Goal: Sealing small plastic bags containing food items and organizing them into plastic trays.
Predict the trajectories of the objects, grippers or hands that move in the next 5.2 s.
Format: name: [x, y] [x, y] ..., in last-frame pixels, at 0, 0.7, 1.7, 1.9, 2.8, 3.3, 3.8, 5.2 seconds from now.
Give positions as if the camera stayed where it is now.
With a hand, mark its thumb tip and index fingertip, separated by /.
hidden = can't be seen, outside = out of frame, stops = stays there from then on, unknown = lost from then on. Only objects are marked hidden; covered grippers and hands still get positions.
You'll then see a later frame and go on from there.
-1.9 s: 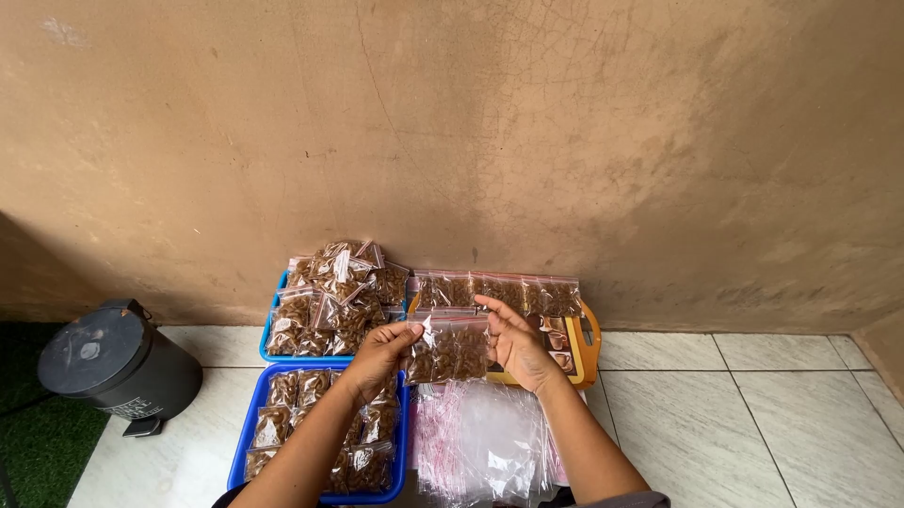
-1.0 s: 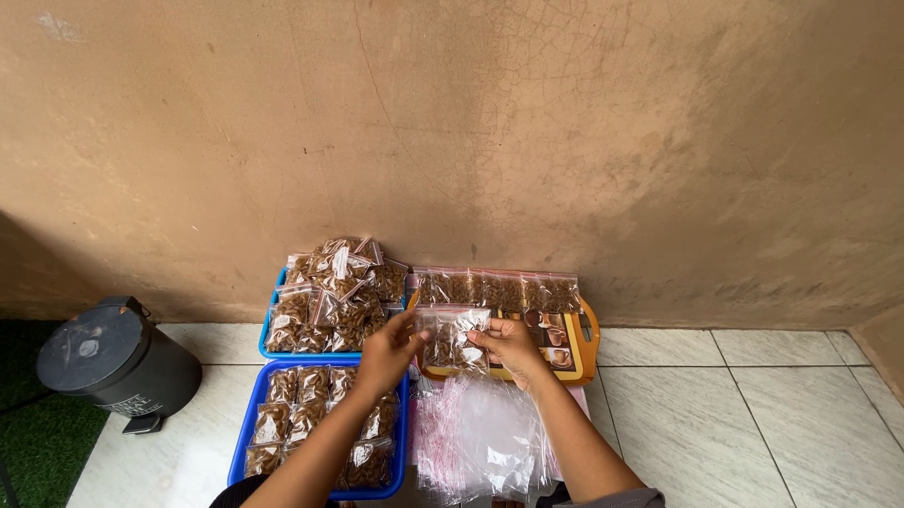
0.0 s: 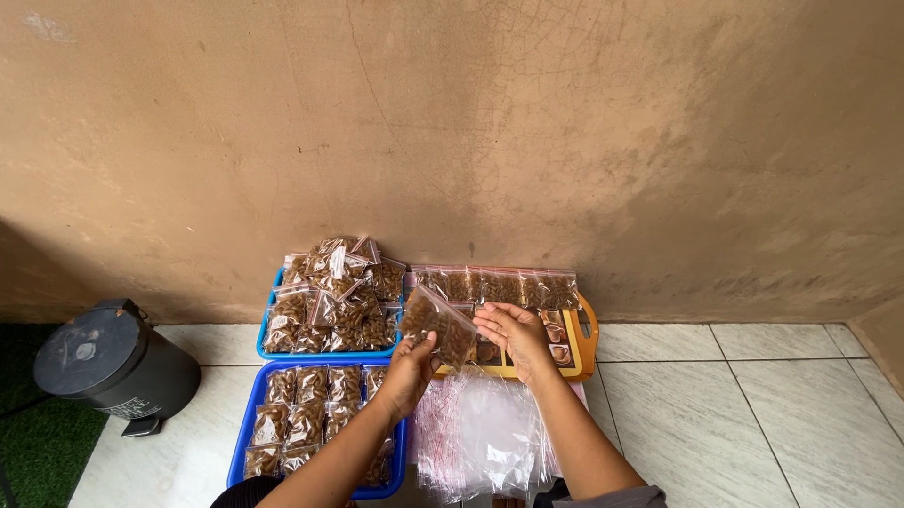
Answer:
large zip bag filled with brown snack packets: [436, 327] [437, 317] [454, 334] [451, 336] [450, 333] [453, 338] stops
left hand: [430, 332]/[436, 335] [422, 333]/[432, 321] [448, 335]/[437, 338] [442, 338]/[433, 333] [443, 345]/[433, 331] [445, 349]/[434, 335] [438, 333]/[435, 334] [427, 331]/[431, 335]
right hand: [492, 306]/[488, 303] [467, 318]/[467, 310] [472, 328]/[479, 313] [465, 334]/[465, 324] [461, 356]/[463, 333] [468, 351]/[471, 339] [473, 336]/[474, 340] [472, 340]/[473, 336]

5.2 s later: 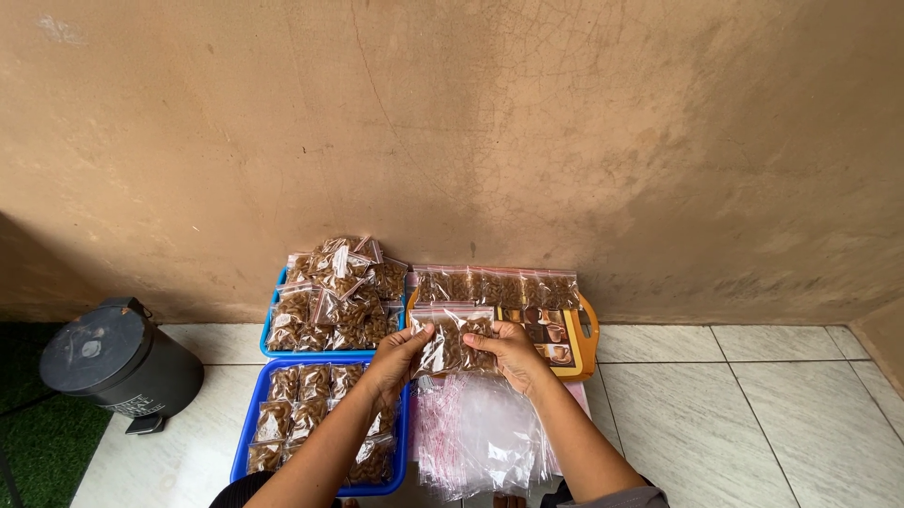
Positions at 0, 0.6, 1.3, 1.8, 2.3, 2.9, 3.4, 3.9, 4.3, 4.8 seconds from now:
left hand: [428, 328]/[432, 333] [430, 327]/[433, 335] [436, 340]/[430, 337] [438, 340]/[432, 338] [438, 344]/[431, 337] [434, 342]/[430, 333] [427, 330]/[431, 332] [423, 326]/[428, 330] [424, 321]/[428, 326] [426, 329]/[429, 334]

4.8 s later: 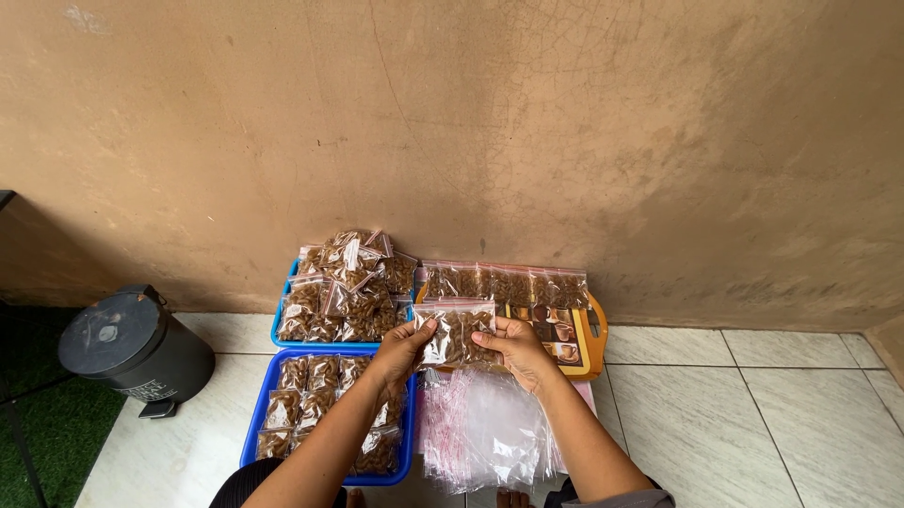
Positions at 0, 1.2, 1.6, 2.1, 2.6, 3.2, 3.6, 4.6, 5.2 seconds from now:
large zip bag filled with brown snack packets: [456, 334] [452, 335] [453, 336] [456, 335] [457, 334] [454, 333] [453, 345] [507, 317] [501, 315]
left hand: [432, 325]/[435, 330] [437, 333]/[433, 328] [442, 344]/[435, 333] [444, 344]/[437, 331] [445, 342]/[436, 331] [444, 342]/[435, 333] [441, 343]/[433, 341] [492, 321]/[484, 314] [487, 321]/[478, 316]
right hand: [476, 334]/[474, 323] [471, 346]/[474, 332] [472, 349]/[474, 334] [479, 333]/[475, 330] [479, 332]/[479, 326] [474, 336]/[475, 328] [472, 336]/[470, 336] [528, 315]/[528, 312] [525, 312]/[527, 310]

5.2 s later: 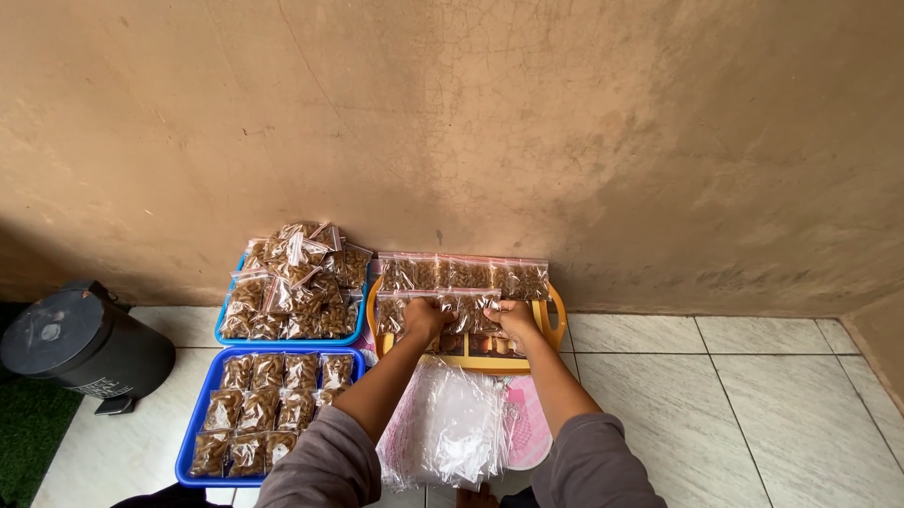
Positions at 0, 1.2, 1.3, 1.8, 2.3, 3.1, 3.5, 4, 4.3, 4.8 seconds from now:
empty clear zip bag: hidden hidden hidden hidden hidden [442, 398] [440, 376] [412, 339] [409, 336] [397, 333]
left hand: [453, 318]/[445, 313] [454, 337]/[455, 315] [454, 336]/[450, 317] [454, 337]/[449, 317] [334, 365]/[335, 354] [278, 406]/[278, 404] [334, 381]/[340, 371] [400, 342]/[397, 325] [396, 336]/[394, 333] [367, 332]/[362, 325]
right hand: [492, 309]/[496, 306] [482, 315]/[492, 310] [487, 316]/[497, 307] [489, 328]/[486, 309] [438, 336]/[434, 327] [444, 386]/[438, 358] [453, 360]/[449, 351] [434, 325]/[438, 322] [428, 324]/[432, 313] [437, 294]/[435, 299]

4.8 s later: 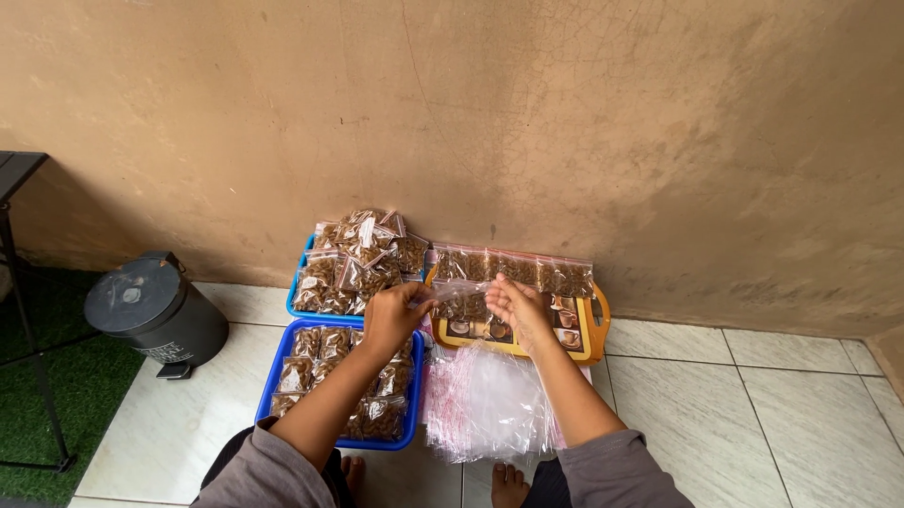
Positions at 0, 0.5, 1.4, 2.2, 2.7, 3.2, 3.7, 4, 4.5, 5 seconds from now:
empty clear zip bag: [460, 308] [413, 304] [405, 338] [243, 310] [211, 317] [237, 311] [278, 302] [349, 286] [430, 309] [453, 315]
small packet of brown snack: hidden hidden hidden [395, 296] [395, 296] [382, 282] [384, 279] [408, 270] [455, 291] [471, 306]
left hand: [433, 305]/[427, 299] [409, 310]/[409, 306] [387, 312]/[388, 308] [249, 301]/[248, 304] [215, 308]/[218, 311] [237, 300]/[240, 301] [271, 294]/[274, 294] [334, 281]/[337, 279] [437, 288]/[432, 291] [449, 308]/[442, 299]
right hand: [501, 274]/[495, 280] [454, 297]/[449, 300] [441, 307]/[438, 296] [327, 366]/[326, 348] [338, 302]/[345, 292] [367, 294]/[375, 272] [390, 276]/[394, 266] [412, 276]/[412, 268] [452, 298]/[458, 291] [458, 316]/[462, 303]

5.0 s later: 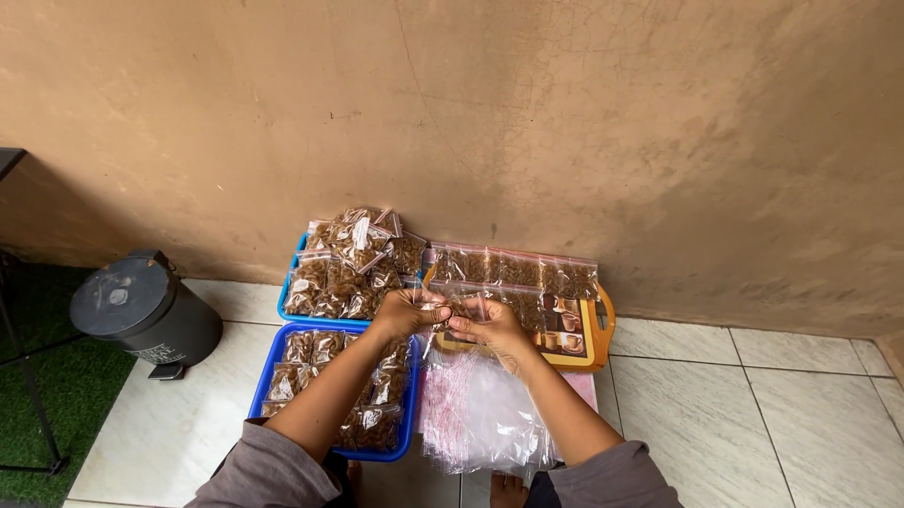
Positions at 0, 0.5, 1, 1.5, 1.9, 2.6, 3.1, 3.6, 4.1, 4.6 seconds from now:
empty clear zip bag: [449, 319] [449, 315] [451, 313] [449, 311] [443, 312] [402, 297] [410, 302] [415, 302] [427, 301] [439, 299]
small packet of brown snack: [468, 310] [468, 308] [467, 307] [466, 311] [468, 316] [496, 306] [480, 305] [476, 317] [477, 314] [492, 296]
left hand: [446, 311]/[438, 301] [454, 306]/[448, 299] [449, 308]/[443, 297] [444, 321]/[441, 295] [445, 323]/[443, 294] [400, 285]/[398, 292] [399, 275]/[404, 291] [401, 275]/[407, 287] stops
right hand: [454, 321]/[458, 307] [456, 317]/[462, 310] [462, 312]/[466, 306] [461, 306]/[461, 299] [458, 320]/[462, 306] [489, 303]/[494, 292] [482, 306]/[486, 293] [474, 320]/[467, 301] [479, 317]/[477, 304] [493, 302]/[501, 278]

